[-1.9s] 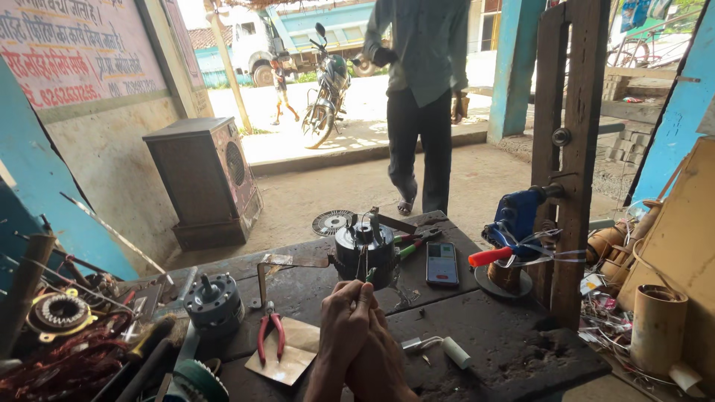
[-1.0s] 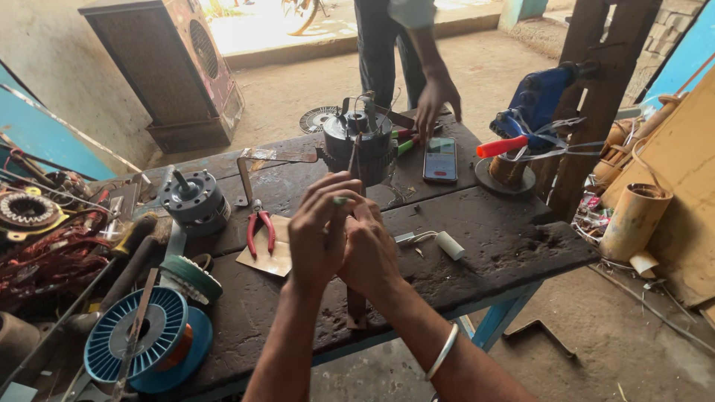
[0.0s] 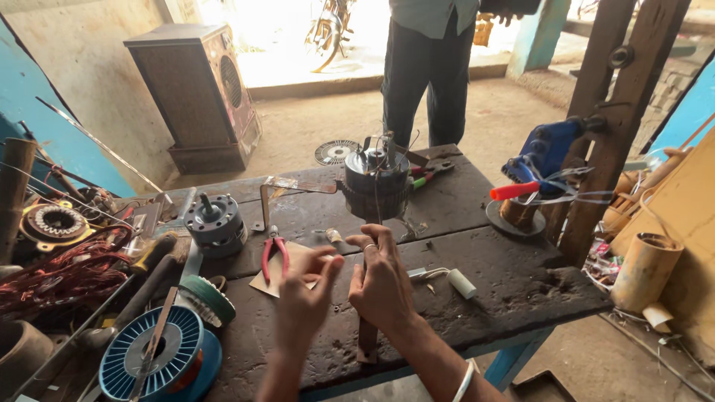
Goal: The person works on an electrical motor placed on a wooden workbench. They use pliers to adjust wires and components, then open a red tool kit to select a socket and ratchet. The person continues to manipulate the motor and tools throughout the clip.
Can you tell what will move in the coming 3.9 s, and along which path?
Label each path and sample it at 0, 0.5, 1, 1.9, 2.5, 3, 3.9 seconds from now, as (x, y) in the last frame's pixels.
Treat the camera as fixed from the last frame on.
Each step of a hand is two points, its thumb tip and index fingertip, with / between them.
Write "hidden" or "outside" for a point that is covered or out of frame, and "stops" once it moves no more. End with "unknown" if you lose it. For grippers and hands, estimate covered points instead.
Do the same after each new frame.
small wire sleeve scrap: hidden hidden hidden (408, 225) (407, 229) (427, 269) hidden
left hand: (336, 259)/(331, 252) (367, 294)/(379, 315) (376, 300)/(379, 307) (380, 302)/(383, 308) (382, 305)/(385, 307) stops
right hand: (358, 268)/(352, 240) (415, 196)/(409, 192) (362, 121)/(361, 110) (420, 227)/(407, 243) (419, 235)/(404, 251) (445, 272)/(429, 291) (421, 237)/(422, 227)

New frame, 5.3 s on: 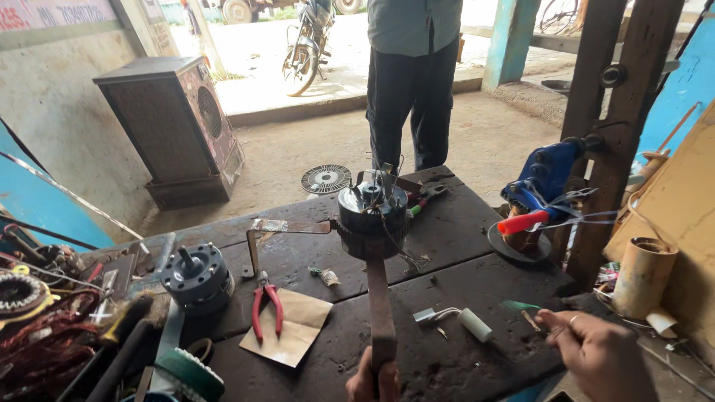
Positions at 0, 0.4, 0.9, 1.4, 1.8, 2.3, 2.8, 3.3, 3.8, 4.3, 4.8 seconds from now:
white cylindrical capacitor: (475, 325) (475, 325) (475, 325) (480, 312) (559, 272) (553, 268) (553, 274) stops
red-handled cutting pliers: (266, 307) (266, 307) (266, 307) (266, 307) (266, 307) (266, 307) (266, 307) (266, 307) (266, 307) (266, 307) (243, 323)
left hand: (389, 360)/(392, 357) (386, 356)/(390, 350) (387, 354)/(392, 361) (387, 353)/(393, 363) (387, 355)/(388, 368) (385, 353)/(390, 365) (386, 350)/(390, 358) (366, 379)/(340, 359) (312, 336)/(287, 320) (299, 258)/(278, 230) (275, 333)/(268, 318)
right hand: (542, 316)/(545, 311) (589, 336)/(608, 346) (510, 332)/(523, 312) (478, 322)/(479, 287) (552, 275)/(561, 256) (543, 269)/(559, 253) (436, 322)/(429, 307) (384, 316)/(361, 320) (382, 318)/(362, 329) (381, 319)/(365, 336) (382, 320)/(366, 338)

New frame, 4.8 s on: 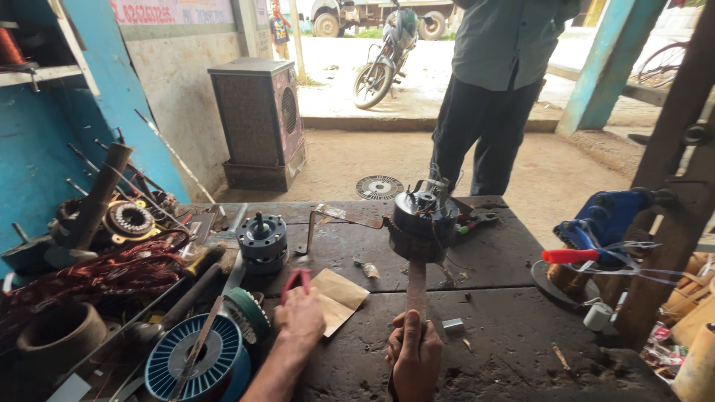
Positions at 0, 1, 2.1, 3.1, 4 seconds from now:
red-handled cutting pliers: (296, 285) (277, 294) stops
brown paper sheet: (334, 299) (313, 285) (307, 292) stops
left hand: (315, 305)/(311, 292) (322, 301)/(310, 305) (367, 222)/(347, 200) (377, 269)/(347, 275) (373, 268)/(345, 277)
right hand: (416, 314)/(397, 328) (415, 314)/(398, 326) (416, 307)/(403, 329) (530, 274)/(522, 299) (528, 278)/(517, 289)

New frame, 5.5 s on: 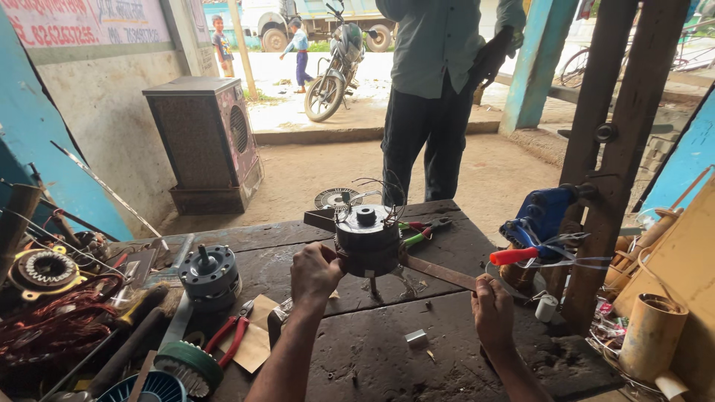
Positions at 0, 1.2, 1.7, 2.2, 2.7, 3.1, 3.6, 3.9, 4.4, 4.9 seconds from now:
green and red handled pliers: (421, 232) (421, 232) (421, 232) (422, 243) (430, 250) stops
right hand: (482, 279)/(472, 288) (477, 262)/(463, 278) (400, 255)/(402, 230) (414, 261)/(438, 241) (420, 294)/(415, 287) (436, 297)/(434, 291) (590, 334)/(586, 324) (572, 354)/(568, 346) (578, 339)/(572, 331) (499, 298)/(493, 293)

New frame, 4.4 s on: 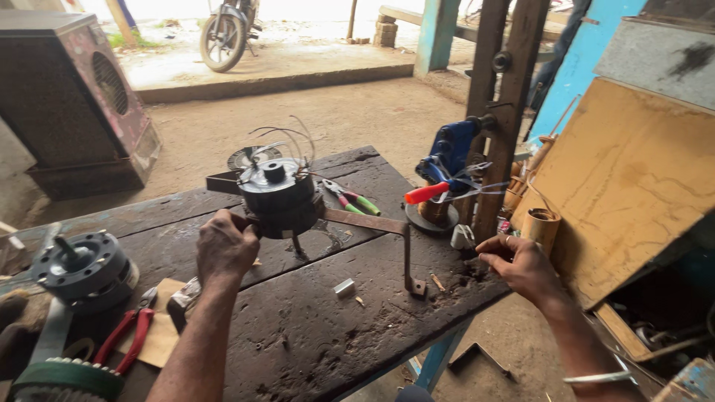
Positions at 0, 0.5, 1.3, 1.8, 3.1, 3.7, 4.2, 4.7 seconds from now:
green and red handled pliers: (351, 199) (351, 199) (347, 202) (444, 253) (383, 214) (379, 219) stops
right hand: (483, 258)/(478, 252) (416, 235)/(411, 231) (341, 210)/(353, 198) (452, 246)/(429, 251) (389, 216)/(400, 237) (386, 224)/(396, 240) (385, 224)/(396, 241) (374, 221)/(384, 249)

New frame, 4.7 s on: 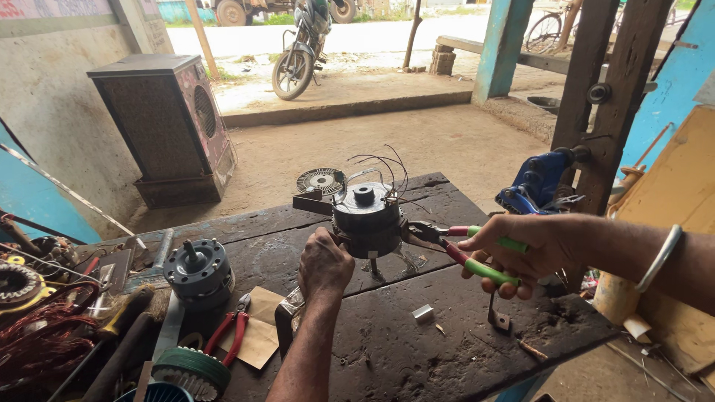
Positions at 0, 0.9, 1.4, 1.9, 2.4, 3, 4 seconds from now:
green and red handled pliers: (460, 247) (465, 239) (480, 223) (486, 271) (515, 299) stops
left hand: (342, 244)/(331, 244) (343, 244)/(332, 244) (343, 245)/(333, 245) (341, 243)/(330, 242) (390, 229)/(388, 228) (413, 223)/(409, 220) (406, 224)/(404, 223)
right hand: (464, 247)/(471, 276) (472, 234)/(469, 268) (489, 248)/(505, 252) (487, 277)/(497, 275) (484, 243)/(477, 259) (480, 246)/(475, 261) (475, 247)/(469, 267)

